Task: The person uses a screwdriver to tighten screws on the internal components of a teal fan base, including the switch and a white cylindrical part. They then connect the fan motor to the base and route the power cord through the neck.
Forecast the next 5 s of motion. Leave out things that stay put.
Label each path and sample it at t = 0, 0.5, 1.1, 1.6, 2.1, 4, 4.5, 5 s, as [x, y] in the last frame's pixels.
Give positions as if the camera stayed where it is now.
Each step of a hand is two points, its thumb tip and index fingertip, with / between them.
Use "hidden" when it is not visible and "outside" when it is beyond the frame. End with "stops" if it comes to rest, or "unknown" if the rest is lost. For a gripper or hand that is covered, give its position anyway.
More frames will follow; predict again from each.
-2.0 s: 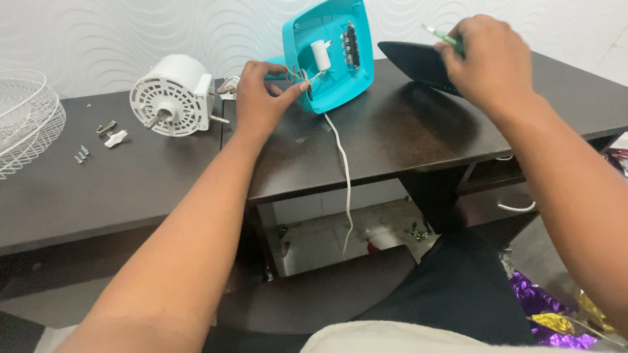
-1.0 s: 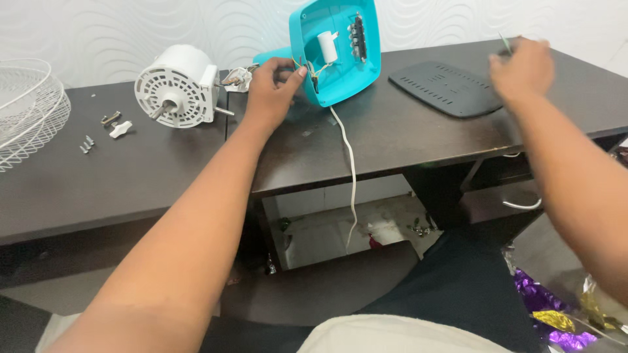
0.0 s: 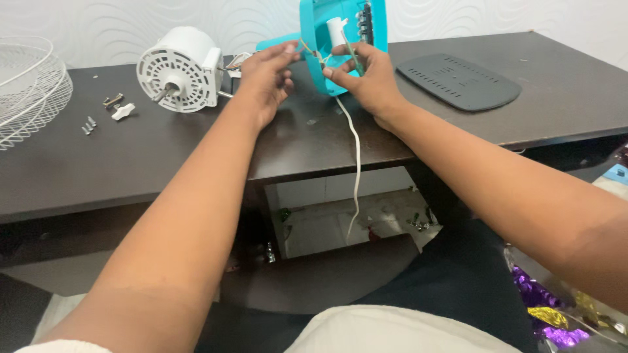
green-handled screwdriver: [353, 56] [345, 61] [333, 38] hidden hidden hidden hidden [321, 43]
teal fan base with neck: [341, 41] [343, 35] [344, 46] [354, 30] [353, 29] [342, 41] [350, 30] [350, 30]
white power cord with plug: [358, 157] [358, 157] [358, 157] [358, 157] [358, 157] [372, 117] [358, 110] [282, 115]
left hand: [292, 49]/[295, 45] [308, 56]/[293, 44] [299, 37]/[308, 39] [296, 46]/[279, 24] [299, 68]/[288, 26] [286, 75]/[288, 40] [351, 47]/[368, 76] outside
right hand: [328, 74]/[334, 56] [319, 81]/[328, 57] [310, 54]/[327, 45] outside/[384, 5] outside/[410, 3] [348, 8]/[359, 23] outside [304, 46]/[297, 65]

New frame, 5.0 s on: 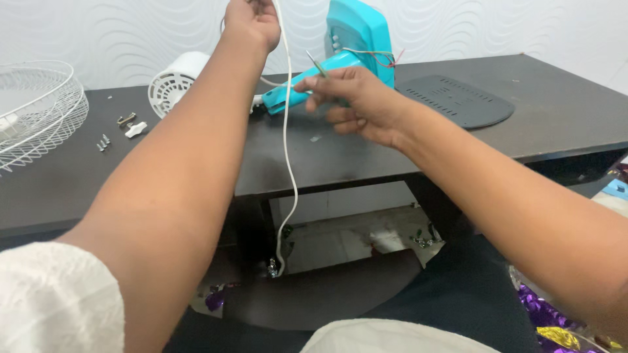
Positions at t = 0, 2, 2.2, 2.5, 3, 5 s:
green-handled screwdriver: [322, 71] hidden hidden [500, 19] hidden hidden
teal fan base with neck: [351, 54] [351, 54] [351, 54] [351, 54] [364, 62] [389, 37]
white power cord with plug: [286, 132] hidden hidden [506, 79] [339, 37] [307, 172]
left hand: outside outside [265, 11]/[279, 26] [292, 67]/[285, 49] [339, 89]/[317, 66] [223, 123]/[231, 120]

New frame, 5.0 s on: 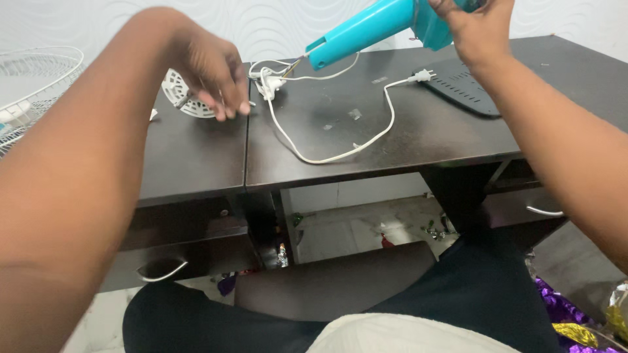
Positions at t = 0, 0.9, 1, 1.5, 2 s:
teal fan base with neck: [404, 16] [424, 29] [428, 28] [425, 28] [416, 33]
left hand: [233, 113]/[241, 110] [353, 31]/[340, 17] [326, 44]/[313, 25] [271, 44]/[255, 37] [250, 16]/[238, 9]
right hand: outside [432, 28]/[438, 32] [439, 22]/[446, 32] [443, 19]/[447, 27] [448, 15]/[447, 25]

